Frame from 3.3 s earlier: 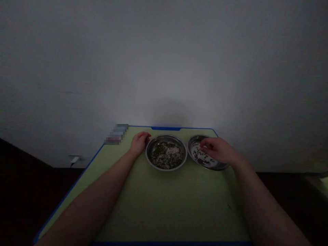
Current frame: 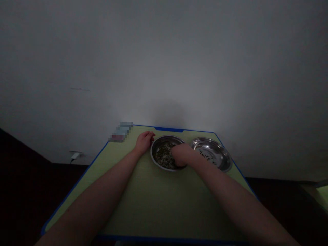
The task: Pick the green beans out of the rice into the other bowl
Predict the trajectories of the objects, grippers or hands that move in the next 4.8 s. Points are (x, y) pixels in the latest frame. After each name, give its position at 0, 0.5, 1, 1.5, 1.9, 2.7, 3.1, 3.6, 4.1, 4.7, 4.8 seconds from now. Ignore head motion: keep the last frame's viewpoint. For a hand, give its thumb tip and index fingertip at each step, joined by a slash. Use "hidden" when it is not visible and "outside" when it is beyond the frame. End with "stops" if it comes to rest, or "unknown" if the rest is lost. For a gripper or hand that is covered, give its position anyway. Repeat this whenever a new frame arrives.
green bean: hidden (181, 149) (201, 153) (208, 150) hidden hidden hidden hidden hidden hidden hidden
green bean: hidden hidden hidden hidden hidden hidden hidden (203, 145) (208, 152) hidden hidden

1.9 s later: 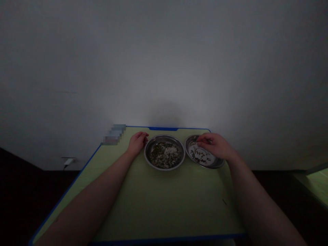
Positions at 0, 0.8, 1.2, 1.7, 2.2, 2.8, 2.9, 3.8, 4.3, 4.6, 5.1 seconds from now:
green bean: hidden hidden hidden (196, 143) (202, 148) hidden hidden hidden hidden hidden hidden
green bean: hidden hidden hidden hidden hidden hidden hidden hidden (169, 145) (191, 145) (201, 147)
right hand: (197, 143)/(195, 143) (174, 161)/(171, 156) unknown

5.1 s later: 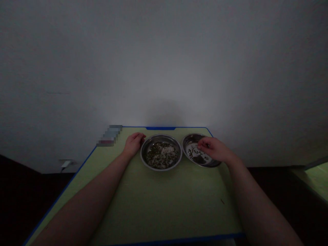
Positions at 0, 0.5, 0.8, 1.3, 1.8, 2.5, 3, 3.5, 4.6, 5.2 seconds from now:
green bean: hidden hidden hidden hidden (150, 149) (159, 144) (173, 143) (208, 139) (179, 143) (199, 146)
right hand: (198, 147)/(199, 150) (202, 145)/(200, 147) (191, 147)/(190, 148) (157, 149)/(152, 150) (154, 149)/(152, 150) (163, 147)/(160, 147) (173, 144)/(174, 145) (217, 134)/(215, 140) (179, 145)/(177, 146) (199, 148)/(197, 147)

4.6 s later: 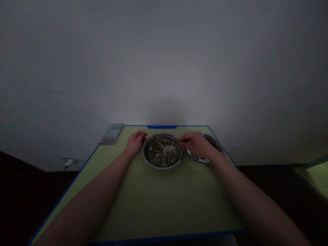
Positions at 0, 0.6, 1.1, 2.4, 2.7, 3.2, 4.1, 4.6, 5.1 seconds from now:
green bean: (179, 141) (200, 144) hidden hidden hidden hidden hidden hidden hidden
green bean: hidden hidden hidden (155, 139) (180, 136) (203, 139) (204, 140) (203, 139) (180, 140)
right hand: (180, 144)/(178, 144) (200, 146)/(198, 145) (182, 142)/(180, 141) (155, 139)/(156, 143) (179, 134)/(182, 140) (203, 137)/(203, 141) (206, 138)/(206, 140) (203, 137)/(204, 141) (181, 141)/(179, 144)

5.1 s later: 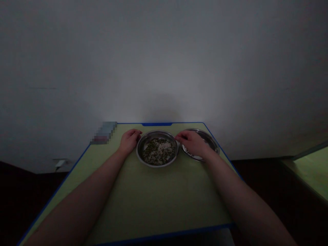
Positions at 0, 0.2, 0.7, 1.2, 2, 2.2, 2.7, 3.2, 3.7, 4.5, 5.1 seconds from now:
green bean: (176, 138) (182, 136) (197, 137) hidden hidden hidden hidden hidden hidden hidden hidden
green bean: hidden hidden hidden hidden hidden (149, 144) (163, 137) (175, 138) (197, 140) stops
right hand: (177, 138)/(175, 141) (184, 136)/(180, 136) (197, 139)/(196, 138) (179, 139)/(178, 140) (152, 146)/(150, 147) (152, 144)/(152, 145) (162, 135)/(164, 138) (174, 137)/(175, 139) (197, 140)/(199, 144) (196, 142)/(197, 146) (195, 138)/(198, 145)

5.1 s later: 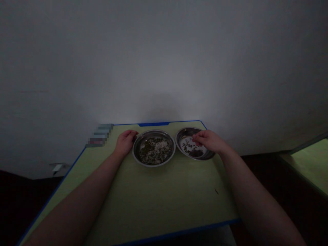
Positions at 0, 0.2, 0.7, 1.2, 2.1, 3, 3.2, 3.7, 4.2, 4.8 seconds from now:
green bean: hidden hidden hidden hidden hidden hidden hidden (143, 146) (149, 142) (192, 137)
right hand: (192, 137)/(195, 143) (192, 136)/(196, 144) (194, 137)/(196, 140) (194, 139)/(195, 142) (180, 135)/(182, 140) (149, 146)/(147, 147) (150, 146)/(147, 147) (144, 146)/(145, 147) (151, 143)/(149, 143) (192, 137)/(190, 139)

